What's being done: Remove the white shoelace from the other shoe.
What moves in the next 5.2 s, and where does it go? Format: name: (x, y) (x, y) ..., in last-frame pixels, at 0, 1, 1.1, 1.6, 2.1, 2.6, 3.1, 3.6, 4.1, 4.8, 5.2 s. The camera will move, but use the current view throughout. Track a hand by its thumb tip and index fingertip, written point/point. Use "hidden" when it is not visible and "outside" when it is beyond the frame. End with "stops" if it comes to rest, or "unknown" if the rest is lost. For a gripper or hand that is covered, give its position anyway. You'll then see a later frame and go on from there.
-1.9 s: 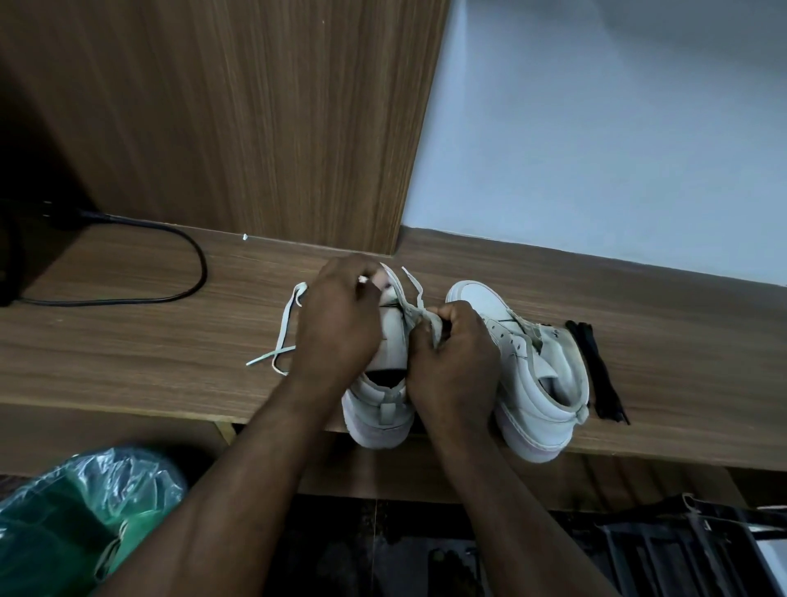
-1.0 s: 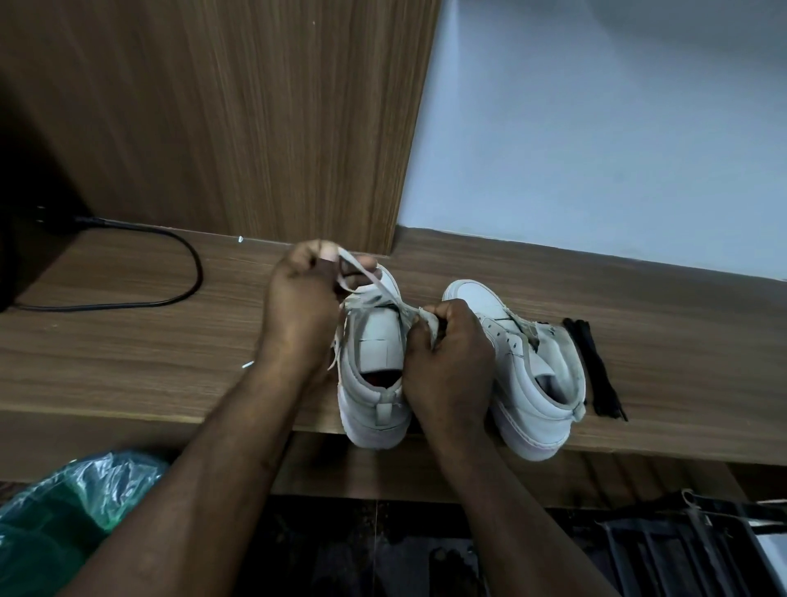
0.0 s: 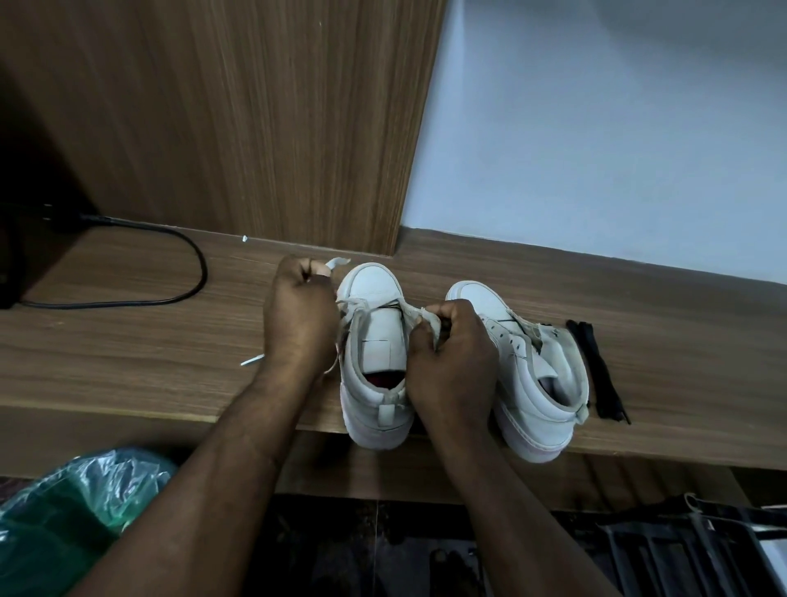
white shoelace: (343, 295) (274, 323) (274, 323) (381, 304) (397, 302) (411, 285) (390, 313) (423, 297) (427, 288) (430, 294) (436, 310)
left hand: (324, 276)/(333, 281) (348, 294)/(355, 310) (348, 294)/(355, 310) (348, 295)/(357, 309) (357, 294)/(361, 313) (350, 296)/(355, 311) (355, 295)/(360, 311) (351, 297)/(358, 312) (352, 299)/(358, 319) (352, 298)/(358, 319) (364, 296)/(375, 290)
right hand: (425, 321)/(428, 314) (406, 330)/(386, 268) (395, 327)/(382, 276) (401, 302)/(398, 307) (394, 310)/(402, 290) (426, 284)/(415, 288) (394, 311)/(396, 312) (441, 270)/(443, 279) (457, 275)/(440, 289) (452, 263)/(436, 297) (455, 273)/(454, 295)

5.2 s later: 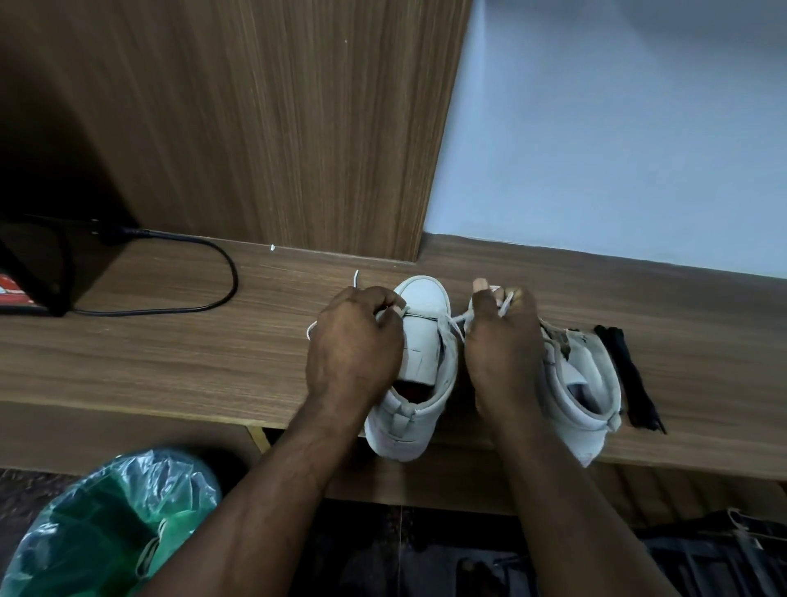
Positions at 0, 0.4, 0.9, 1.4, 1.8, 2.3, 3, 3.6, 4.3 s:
white shoelace: (465, 316) (319, 329) (329, 330) (426, 309) (437, 314) (425, 305) (433, 316) (395, 295) (431, 314)
left hand: (393, 303)/(403, 297) (417, 313)/(424, 298) (424, 338)/(433, 327) (409, 295)/(409, 283) (398, 279)/(410, 289) (392, 278)/(396, 287) (418, 308)/(414, 304) (421, 287)/(411, 294) (405, 308)/(411, 308)
right hand: (483, 279)/(483, 302) (451, 310)/(460, 302) (439, 338)/(447, 328) (452, 341)/(464, 321) (462, 341)/(469, 329) (458, 339)/(470, 329) stops

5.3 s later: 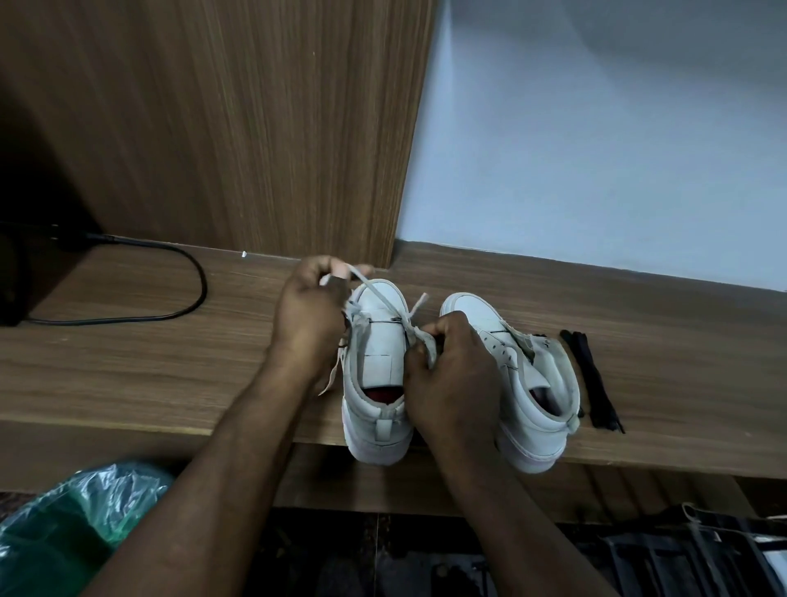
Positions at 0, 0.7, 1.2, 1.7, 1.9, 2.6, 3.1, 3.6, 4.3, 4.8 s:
white sneaker: (379, 372) (383, 372) (383, 371) (372, 374) (370, 374) (362, 373) stops
white shoelace: (363, 283) (339, 320) (352, 317) (331, 277) (316, 295) (331, 283) (327, 298) (327, 275) (364, 299) (325, 257)
left hand: (345, 274)/(352, 276) (330, 297)/(337, 292) (343, 293)/(344, 310) (325, 228)/(334, 239) (310, 226)/(317, 240) (337, 244)/(356, 279) (326, 274)/(349, 273) (341, 249)/(353, 288) (359, 310)/(379, 306) (328, 258)/(338, 280)
right hand: (420, 343)/(429, 335) (424, 345)/(427, 325) (409, 307)/(420, 324) (375, 325)/(370, 296) (372, 326)/(359, 308) (389, 322)/(380, 283) (398, 306)/(390, 300) (387, 312)/(388, 270) (397, 303)/(386, 288) (367, 319)/(352, 302)

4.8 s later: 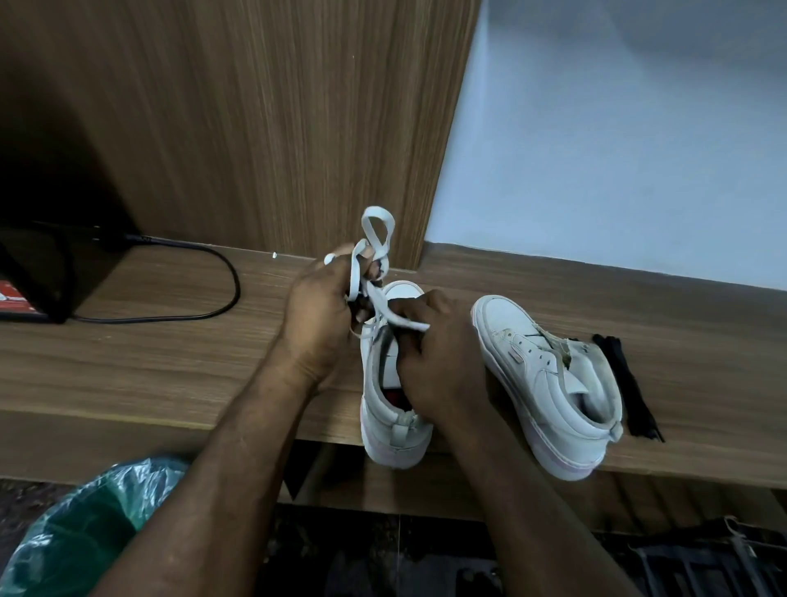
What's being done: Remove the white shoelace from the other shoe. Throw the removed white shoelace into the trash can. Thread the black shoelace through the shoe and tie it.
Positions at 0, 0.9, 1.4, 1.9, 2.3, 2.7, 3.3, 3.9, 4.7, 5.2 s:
white sneaker: (389, 375) (376, 397) (380, 378) (380, 378) (380, 378) (380, 378) (380, 378) (380, 378) (403, 354) (397, 349)
white sneaker: (551, 385) (551, 385) (551, 385) (551, 385) (551, 385) (551, 385) (551, 385) (551, 385) (536, 366) (523, 383)
white shoelace: (371, 261) (344, 312) (153, 358) (3, 485) outside (22, 587) outside hidden hidden hidden
left hand: (365, 262)/(377, 283) (355, 287)/(366, 290) (208, 330)/(194, 329) (52, 469)/(68, 463) (27, 532)/(3, 533) (18, 567)/(37, 538) (29, 522)/(49, 524) (220, 403)/(251, 370) (449, 417)/(451, 392) (460, 408)/(446, 383)
right hand: (401, 322)/(385, 305) (360, 323)/(353, 287) (218, 327)/(209, 341) (57, 458)/(77, 463) (38, 529)/(52, 518) (72, 546)/(80, 540) (78, 516)/(82, 515) (249, 406)/(244, 375) (564, 429)/(577, 368) (548, 409)/(539, 376)

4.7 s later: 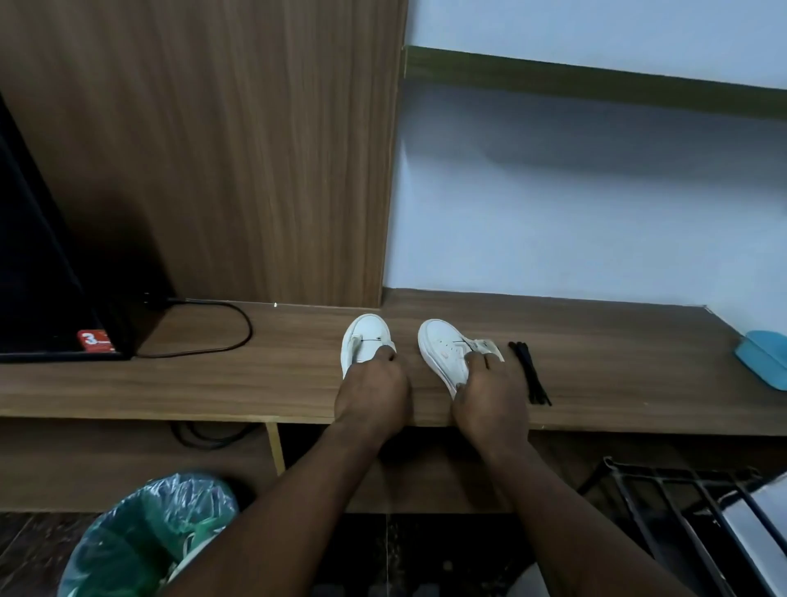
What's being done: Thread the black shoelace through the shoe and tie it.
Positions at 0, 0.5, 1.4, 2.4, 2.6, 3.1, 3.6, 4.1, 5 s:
white sneaker: (453, 357) (445, 367) (460, 371) (455, 365) (454, 366) (446, 358) (448, 367) (440, 386) (442, 387)
black shoelace: hidden (501, 364) (501, 364) (496, 353) (496, 352) (488, 341) (519, 358) stops
left hand: (394, 383)/(397, 372) (401, 379)/(394, 368) (472, 390)/(457, 392) (469, 385)/(453, 387) (466, 392)/(451, 384) (463, 385)/(439, 384) (448, 335)/(443, 359) (439, 344)/(444, 349) (445, 349)/(450, 344)
right hand: (465, 388)/(472, 353) (455, 377)/(449, 359) (522, 383)/(524, 389) (509, 393)/(511, 404) (505, 390)/(507, 404) (485, 350)/(480, 338) (467, 343)/(462, 339) (459, 353)/(454, 350) (464, 350)/(460, 346)

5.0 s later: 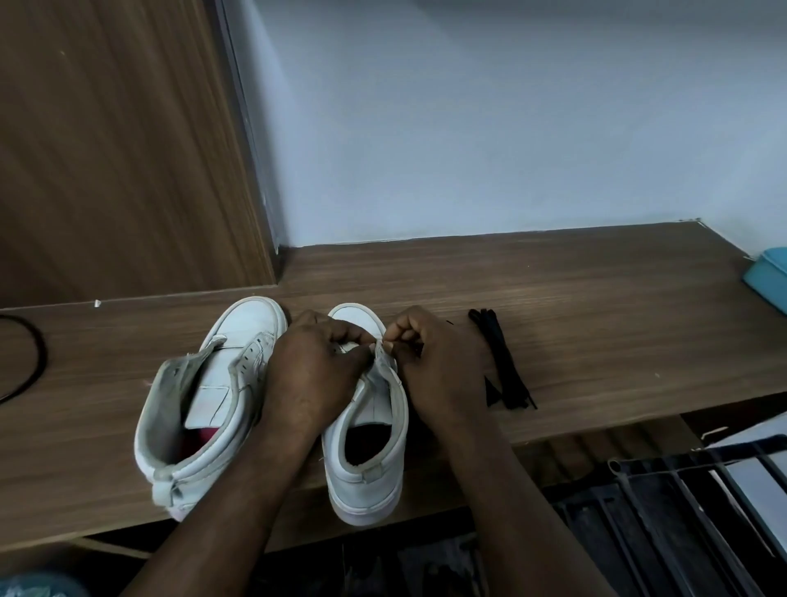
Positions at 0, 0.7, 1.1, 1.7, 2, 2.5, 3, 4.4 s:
black shoelace: (488, 388) (483, 388) (365, 339) (397, 341) (372, 343) (481, 389) (473, 384) (338, 331)
left hand: (365, 346)/(372, 339) (349, 334)/(355, 340) (354, 333)/(360, 332) (388, 349)/(366, 335) (351, 341)/(343, 358) (336, 343)/(341, 360) (340, 346)/(348, 348) (308, 309)/(316, 318)
right hand: (397, 343)/(388, 339) (370, 331)/(371, 326) (373, 333)/(374, 338) (396, 319)/(391, 318) (375, 339)/(376, 346) (360, 346)/(362, 348) (357, 346)/(361, 350) (367, 342)/(365, 336)

